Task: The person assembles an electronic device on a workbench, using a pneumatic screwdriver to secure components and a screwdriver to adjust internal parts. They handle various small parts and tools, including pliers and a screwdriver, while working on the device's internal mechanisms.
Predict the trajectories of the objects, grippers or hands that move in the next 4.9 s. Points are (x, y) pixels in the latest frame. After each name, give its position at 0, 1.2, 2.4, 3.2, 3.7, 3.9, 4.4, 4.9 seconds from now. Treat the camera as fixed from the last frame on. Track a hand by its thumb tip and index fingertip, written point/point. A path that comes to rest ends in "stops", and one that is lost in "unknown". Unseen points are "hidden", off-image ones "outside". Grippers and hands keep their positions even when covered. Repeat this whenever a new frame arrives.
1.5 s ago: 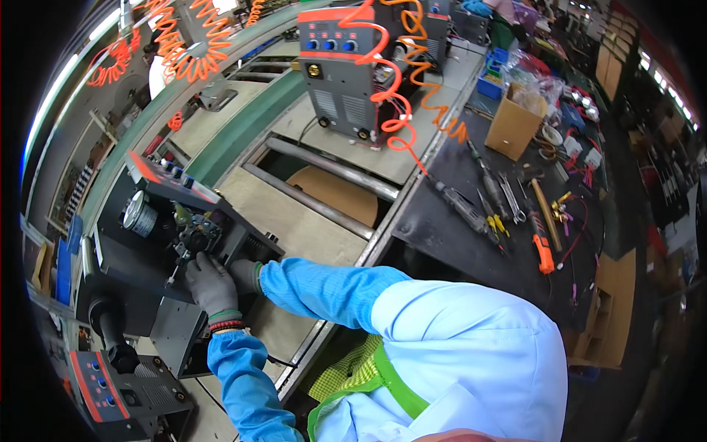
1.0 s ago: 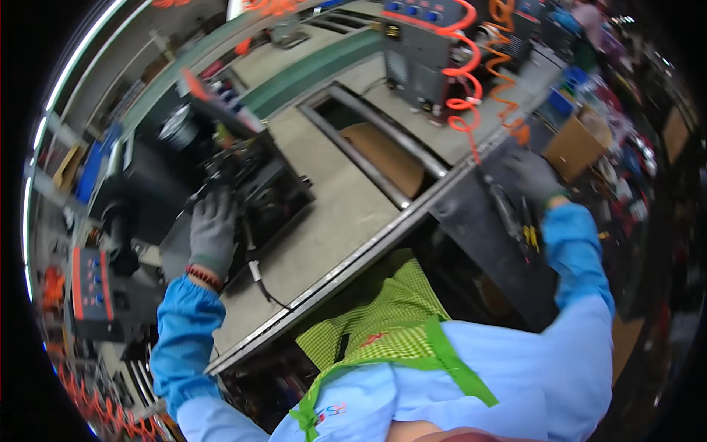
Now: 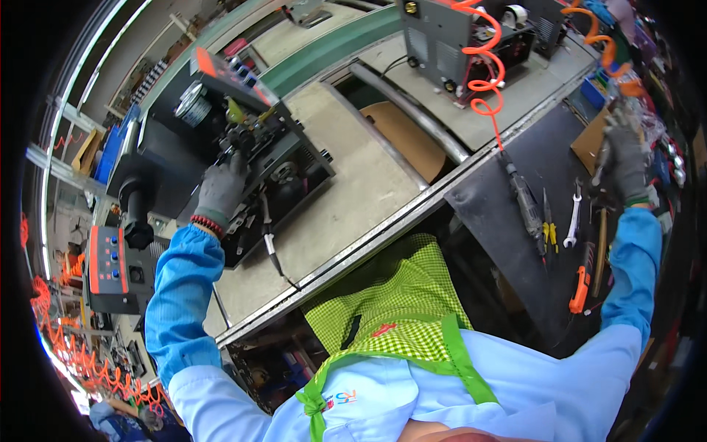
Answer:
pneumatic ratchet driver with green collar: (606, 149) (282, 233) (271, 244) (263, 274) (257, 273) (258, 270) (269, 252) (279, 233)
short silver wrench: hidden hidden hidden hidden hidden hidden (186, 268) (247, 176)
left hand: (243, 173)/(237, 157) (241, 177)/(242, 155) (266, 248)/(253, 221) (219, 410)/(215, 411) (211, 388)/(213, 392) (199, 388)/(199, 390) (192, 293)/(198, 279) (244, 172)/(259, 177)
right hand: (611, 145)/(608, 126) (267, 208)/(275, 217) (273, 201)/(278, 206) (268, 185)/(270, 197) (270, 184)/(274, 197) (270, 184)/(275, 196) (264, 202)/(271, 206) (266, 204)/(271, 214)

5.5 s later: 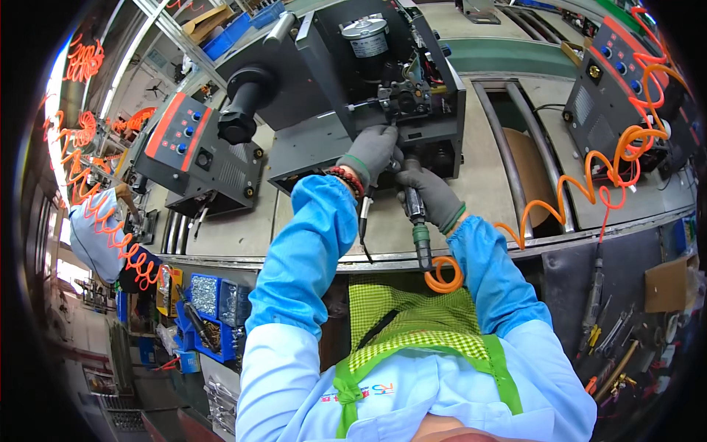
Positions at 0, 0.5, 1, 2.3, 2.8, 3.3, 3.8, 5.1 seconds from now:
pneumatic ratchet driver with green collar: (415, 211) (414, 213) (424, 217) (431, 205) (426, 203) (425, 206) (423, 206) (658, 343)
short silver wrench: (394, 138) (395, 140) (394, 137) (422, 138) hidden hidden hidden (417, 133)
left hand: (394, 126)/(397, 144) (399, 126)/(402, 143) (394, 125)/(403, 138) (428, 119)/(428, 139) (426, 121)/(425, 138) (426, 121)/(426, 139) (425, 122)/(426, 139) (414, 129)/(423, 144)
right hand: (400, 175)/(400, 178) (403, 173)/(402, 177) (417, 174)/(418, 184) (430, 168)/(429, 174) (431, 164)/(431, 172) (432, 165)/(430, 174) (432, 165)/(431, 173) (646, 348)/(660, 335)

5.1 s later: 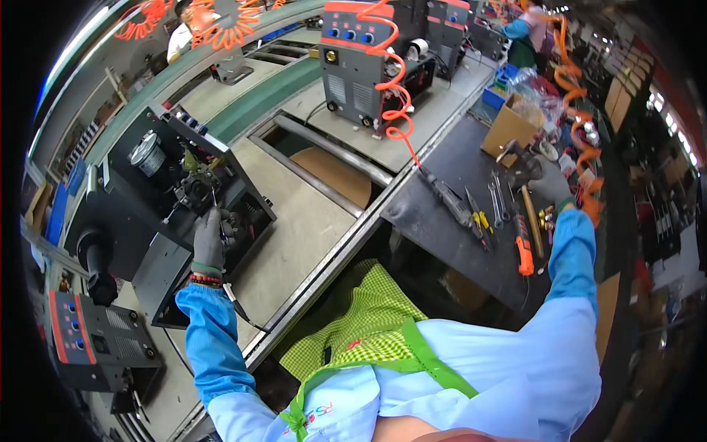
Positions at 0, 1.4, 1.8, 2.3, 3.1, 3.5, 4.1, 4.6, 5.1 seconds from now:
pneumatic ratchet driver with green collar: (530, 166) hidden hidden (465, 184) stops
long silver open-end wrench: (499, 197) hidden hidden hidden hidden hidden hidden hidden (293, 156)
smaller silver open-end wrench: (494, 203) hidden hidden hidden hidden hidden hidden hidden (289, 191)
left hand: (213, 210)/(228, 217) outside outside (203, 358)/(197, 350) (283, 316)/(280, 310) (303, 310)/(300, 303) (308, 303)/(306, 297) (278, 282)/(277, 272) (308, 207)/(313, 196)
right hand: (528, 179)/(530, 162) (317, 254)/(303, 251) (344, 227)/(333, 219) (467, 202)/(470, 194) (504, 191)/(508, 185) (503, 192)/(507, 187) (504, 196)/(507, 192) (538, 122)/(539, 110) (292, 186)/(289, 186)

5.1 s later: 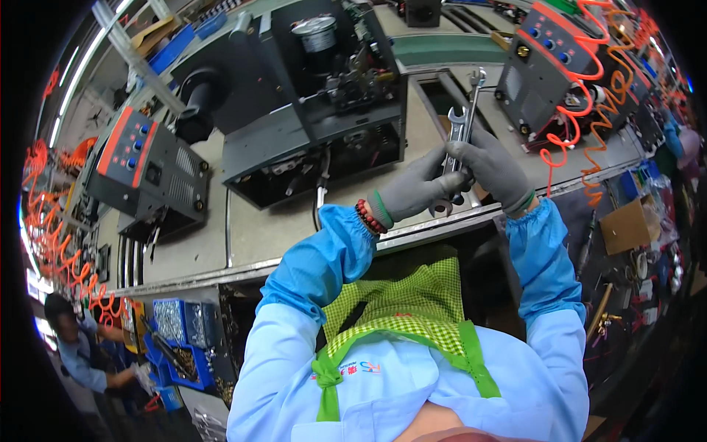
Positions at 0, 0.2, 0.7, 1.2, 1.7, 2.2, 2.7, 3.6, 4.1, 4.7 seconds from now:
long silver open-end wrench: (470, 122) (435, 139) (435, 176) (407, 123) (401, 109) (398, 106) (397, 107) (400, 109) (401, 104) (402, 102)
smaller silver open-end wrench: (454, 149) (426, 166) (393, 171) (321, 102) (330, 73) (353, 95) (369, 111) (358, 114) (379, 111) (342, 80)
left hand: (462, 175)/(466, 168) (445, 186)/(444, 170) (389, 180)/(394, 178) (318, 81)/(327, 80) (334, 47)/(348, 70) (356, 53)/(362, 73) (386, 137)/(389, 129) (380, 101)/(373, 107) (397, 137)/(396, 132) (340, 60)/(358, 86)
right hand: (455, 147)/(450, 144) (432, 162)/(429, 154) (442, 186)/(435, 176) (423, 149)/(418, 126) (413, 132)/(411, 115) (413, 132)/(409, 117) (409, 135)/(406, 118) (412, 133)/(411, 120) (415, 135)/(412, 117) (419, 130)/(415, 115)

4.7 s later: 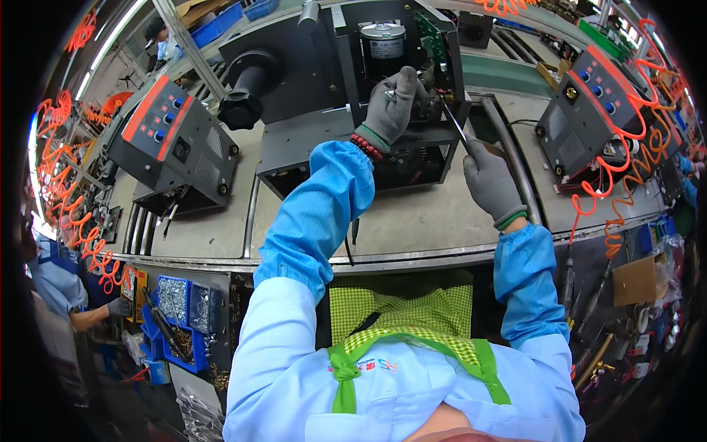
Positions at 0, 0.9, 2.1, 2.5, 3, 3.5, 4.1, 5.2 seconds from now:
long silver open-end wrench: (456, 125) (463, 136) (454, 135) (505, 212) (571, 259) (587, 299) (595, 325) (595, 325)
smaller silver open-end wrench: (404, 91) (421, 124) (432, 127) (469, 185) hidden hidden (593, 324) (593, 324)
left hand: (409, 70)/(418, 99) (449, 110)/(438, 115) (441, 157)/(445, 145) (481, 229)/(493, 202) (520, 243)/(549, 232) (396, 81)/(400, 61) (372, 76)/(367, 77) (371, 58)/(379, 45)
right hand: (469, 157)/(467, 140) (465, 161)/(464, 146) (456, 164)/(456, 146) (494, 244)/(485, 234) (551, 293)/(553, 283) (582, 314)/(586, 314) (490, 197)/(498, 155) (473, 186)/(478, 149)

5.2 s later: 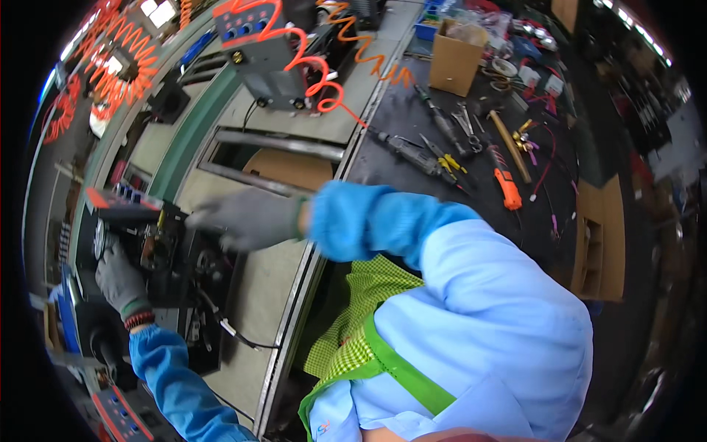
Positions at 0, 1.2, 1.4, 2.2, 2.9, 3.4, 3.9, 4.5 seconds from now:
orange and black electric screwdriver: (503, 177) (285, 245) (267, 249) (250, 248) (251, 272) (247, 267) (258, 265) hidden
left hand: (117, 264)/(111, 249) (191, 234)/(204, 214) (183, 231)/(195, 225) (172, 230)/(184, 230) (168, 265)/(183, 261) (162, 262)/(178, 256) (171, 267)/(188, 252) (271, 344)/(264, 337)
right hand: (230, 238)/(198, 222) (269, 257)/(255, 269) (243, 267)/(237, 272) (208, 260)/(213, 276) (216, 286)/(217, 294) (205, 276)/(212, 296) (229, 277)/(233, 287) (480, 117)/(476, 101)

